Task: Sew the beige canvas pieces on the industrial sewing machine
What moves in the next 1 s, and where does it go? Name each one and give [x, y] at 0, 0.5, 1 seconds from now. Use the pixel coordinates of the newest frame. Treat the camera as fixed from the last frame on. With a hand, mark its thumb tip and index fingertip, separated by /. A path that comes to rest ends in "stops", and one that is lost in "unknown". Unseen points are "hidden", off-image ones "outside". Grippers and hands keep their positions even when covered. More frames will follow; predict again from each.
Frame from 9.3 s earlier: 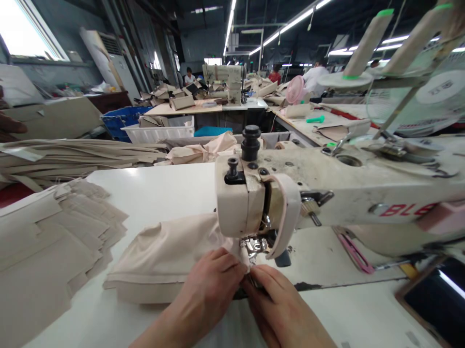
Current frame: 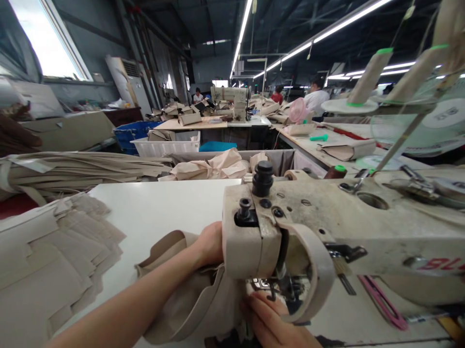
right hand: [262, 330]/[241, 306] [268, 339]/[242, 306] outside/[239, 320]

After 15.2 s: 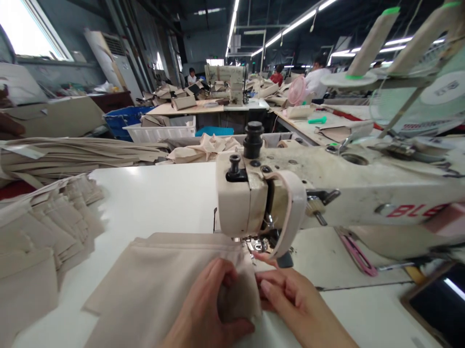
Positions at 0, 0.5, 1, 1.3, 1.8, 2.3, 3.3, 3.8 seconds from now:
layered beige canvas panels: [174, 290] [172, 298] [169, 295] [169, 293] [169, 295] [173, 293] [170, 284] [176, 253]
left hand: [239, 326]/[233, 291] [246, 310]/[243, 298] [248, 333]/[242, 291] [243, 313]/[244, 287] [240, 308]/[254, 302] [252, 326]/[259, 317] [227, 267]/[240, 262] unknown
right hand: [260, 281]/[248, 263] [253, 293]/[247, 270] [252, 295]/[249, 270] [252, 297]/[252, 269] [246, 311]/[246, 283] [245, 317]/[245, 331] [254, 317]/[239, 320] [255, 285]/[237, 270]

